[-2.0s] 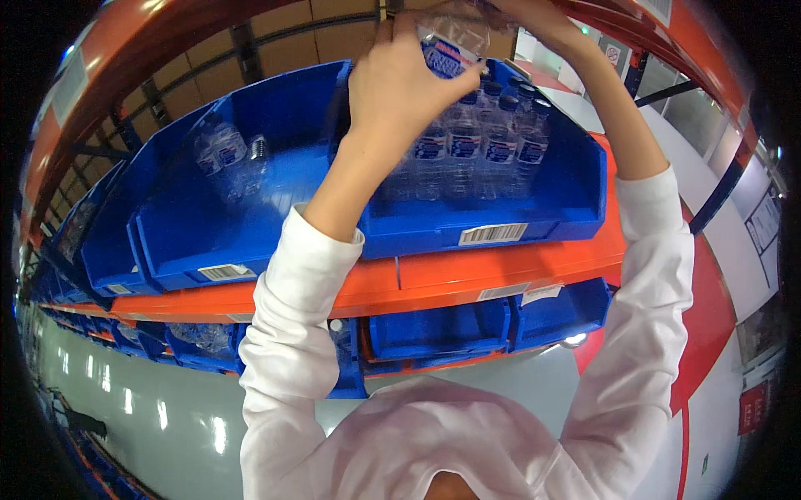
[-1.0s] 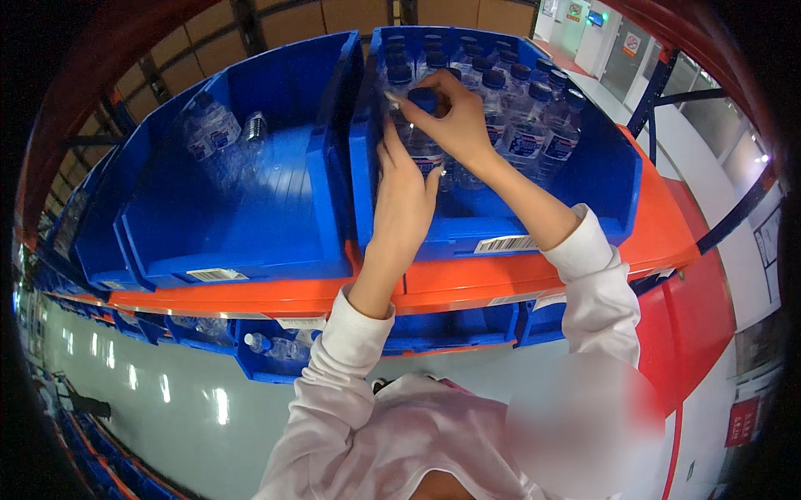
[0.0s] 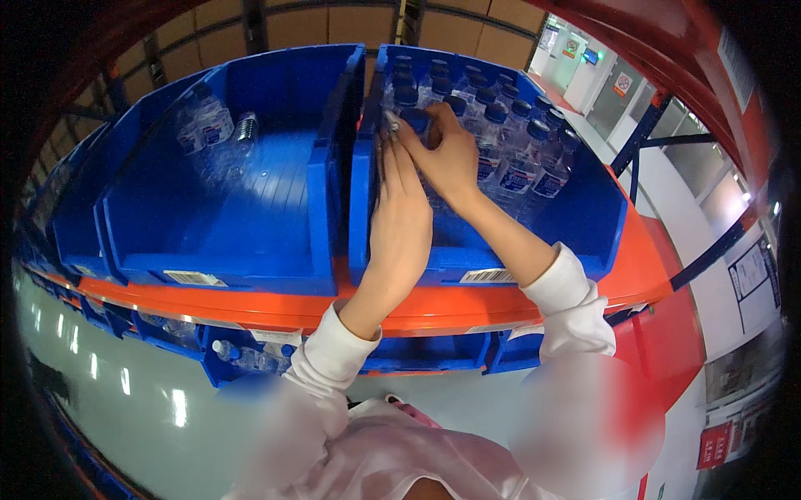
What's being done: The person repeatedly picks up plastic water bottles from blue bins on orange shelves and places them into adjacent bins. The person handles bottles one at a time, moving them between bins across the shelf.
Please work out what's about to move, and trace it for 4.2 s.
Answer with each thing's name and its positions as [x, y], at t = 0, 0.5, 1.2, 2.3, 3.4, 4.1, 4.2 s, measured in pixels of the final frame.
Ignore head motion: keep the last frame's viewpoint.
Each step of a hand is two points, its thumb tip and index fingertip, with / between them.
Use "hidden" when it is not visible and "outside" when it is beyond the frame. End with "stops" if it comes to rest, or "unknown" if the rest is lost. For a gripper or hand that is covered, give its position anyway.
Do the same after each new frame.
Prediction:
clear water bottle with blue cap: [414, 156] [405, 177] stops
clear water bottle with blue cap: [214, 126] [214, 126] [205, 116] [352, 105] [455, 184] stops
left hand: [419, 192]/[396, 138] [343, 261]/[394, 259] [194, 119]/[176, 107] [452, 16]/[381, 39] [469, 190]/[433, 173] [339, 59]/[328, 93] [289, 39]/[291, 67]
right hand: [400, 124]/[426, 116] [481, 106]/[470, 108] [207, 86]/[211, 64] outside [463, 135]/[467, 107] [401, 38]/[416, 14] [382, 29]/[402, 5]

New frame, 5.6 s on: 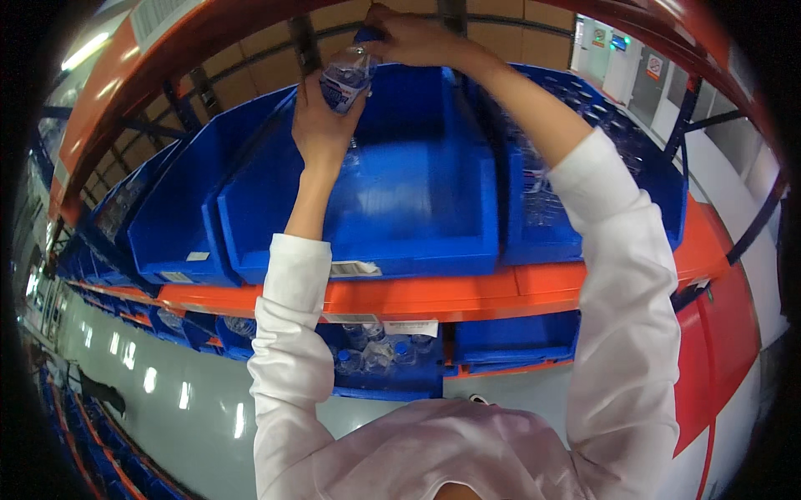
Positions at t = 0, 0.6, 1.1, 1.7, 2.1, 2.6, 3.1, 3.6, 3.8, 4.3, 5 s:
clear water bottle with blue cap: [344, 82] [578, 92] [645, 153] [581, 181] stops
clear water bottle with blue cap: [321, 127] [321, 127] [321, 127] [321, 127] [321, 127] [321, 127] [310, 129] [329, 106] [387, 58] [641, 105] [633, 172]
clear water bottle with blue cap: [348, 153] [348, 153] [348, 153] [348, 153] [348, 153] [348, 153] [348, 153] [348, 153] [347, 149] [345, 127] [652, 158]
left hand: [361, 94]/[316, 75] [571, 109]/[566, 51] [649, 166]/[625, 125] [581, 179]/[556, 169] [589, 141]/[565, 147] [322, 79]/[307, 78] [317, 160]/[304, 153] [344, 159]/[341, 157] [353, 146]/[357, 136] [352, 112]/[356, 116] [643, 199]/[610, 149]
right hand: [352, 52]/[359, 26] [632, 67]/[624, 32] [662, 121]/[657, 89] [584, 146]/[576, 122] [583, 127]/[577, 97] [382, 28]/[378, 18] [308, 113]/[300, 86] [311, 78]/[308, 59] [380, 8]/[380, 6] [695, 77]/[685, 58] [637, 134]/[625, 117]

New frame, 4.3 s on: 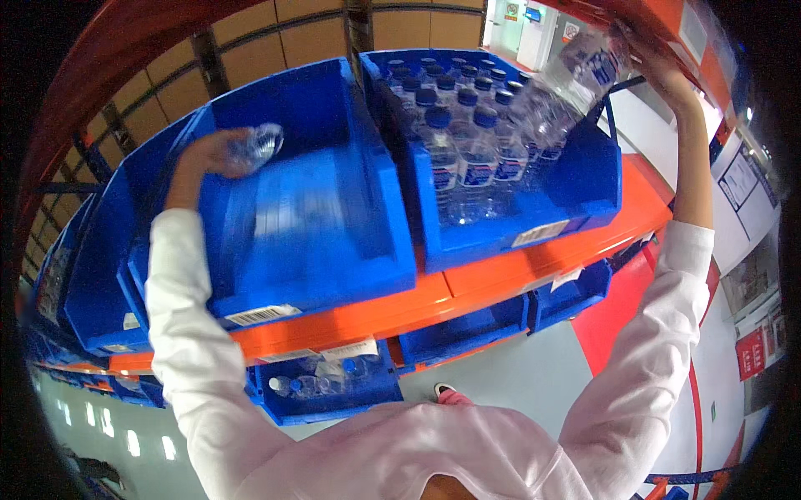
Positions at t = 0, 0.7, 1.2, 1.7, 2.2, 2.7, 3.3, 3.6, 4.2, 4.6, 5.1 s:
clear water bottle with blue cap: [573, 82] [573, 154] [549, 173] stops
clear water bottle with blue cap: [254, 147] [594, 143] [617, 154] [566, 168] [581, 180] stops
blue plastic bin: [463, 331] [463, 331] [463, 331] [463, 331] [463, 331] [456, 322] [463, 333] [463, 347] [490, 353] stops
left hand: [262, 128]/[268, 131] [582, 184]/[540, 134] [599, 184]/[583, 139] [549, 305]/[562, 300] [456, 360]/[459, 360] [437, 337]/[436, 348] [449, 368]/[452, 375] [452, 393]/[456, 399] [346, 359]/[358, 351] [272, 396]/[278, 394] [408, 427]/[419, 427]
right hand: [636, 49]/[624, 31] [570, 113]/[556, 96] [615, 129]/[622, 88] [563, 168]/[577, 128] [563, 340]/[556, 342] [545, 409]/[542, 412] [540, 406]/[539, 408] [533, 398]/[532, 399] [411, 475]/[408, 462] outside [543, 428]/[540, 425]

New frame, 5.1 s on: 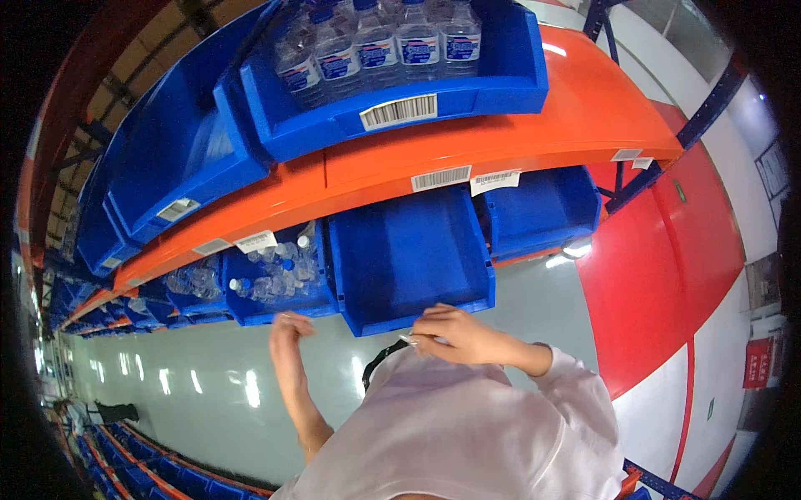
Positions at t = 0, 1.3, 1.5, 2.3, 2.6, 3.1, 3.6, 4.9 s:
clear water bottle with blue cap: [462, 44] [462, 44] [462, 44] [462, 44] [462, 44] [462, 44] [462, 44] [474, 33]
left hand: [283, 315]/[297, 317] [185, 467]/[97, 381] [192, 455]/[121, 385] [249, 317]/[265, 285] [426, 298]/[420, 234] [466, 344]/[464, 290] [472, 326]/[469, 286] [478, 40]/[461, 8]
right hand: [416, 351]/[417, 347] [660, 412]/[625, 407] [661, 401]/[620, 397] [581, 335]/[548, 335] [402, 297]/[395, 286] [418, 315]/[411, 304] [416, 298]/[410, 289] outside

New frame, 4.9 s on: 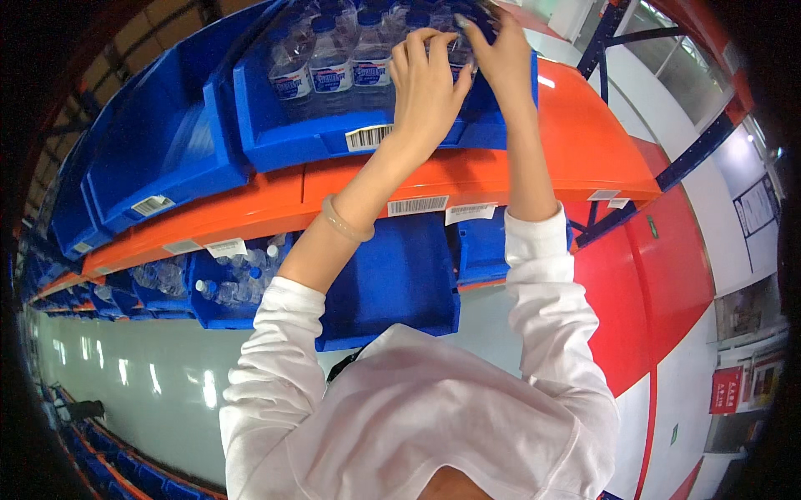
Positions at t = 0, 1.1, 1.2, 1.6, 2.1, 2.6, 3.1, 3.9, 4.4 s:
clear water bottle with blue cap: [410, 73] [410, 73] [410, 73] [410, 73] [410, 73] [410, 73] [410, 73] [413, 52] [411, 65]
clear water bottle with blue cap: [458, 62] [495, 260] [427, 298] [344, 281] [331, 253] [326, 255] [322, 242] stops
left hand: [461, 71]/[450, 37] [472, 289]/[476, 203] [430, 322]/[414, 253] [354, 290]/[339, 264] [341, 263]/[323, 251] [335, 262]/[320, 253] [341, 262]/[338, 260] [418, 56]/[397, 28] [415, 82]/[386, 44]
right hand: [472, 21]/[488, 4] [617, 284]/[659, 232] [489, 330]/[551, 273] [358, 290]/[351, 272] [329, 234]/[332, 226] [316, 231]/[320, 218] [330, 251]/[333, 237] [426, 34]/[449, 20] [405, 50]/[434, 34]

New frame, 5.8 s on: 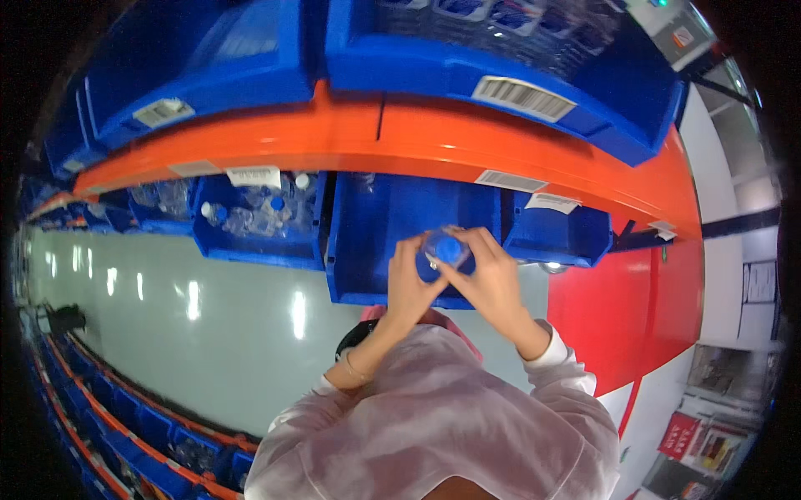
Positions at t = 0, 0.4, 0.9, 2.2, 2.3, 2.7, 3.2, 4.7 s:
clear water bottle with blue cap: [511, 7] [511, 7] [511, 7] [511, 7] [511, 7] [511, 7] outside [584, 9]
clear water bottle with blue cap: [444, 250] [392, 186] [382, 176] [390, 183] [390, 183] hidden hidden hidden
left hand: [452, 273]/[430, 241] [407, 197]/[383, 180] [393, 193]/[378, 179] [418, 291]/[421, 283] [428, 283]/[431, 272] [523, 162]/[532, 119] [516, 19]/outside [591, 43]/outside
right hand: [447, 263]/[459, 239] [394, 181]/[403, 162] [383, 169]/[391, 150] [432, 286]/[433, 266] [448, 278]/[449, 254] [556, 152]/[569, 123] outside outside/[633, 1]

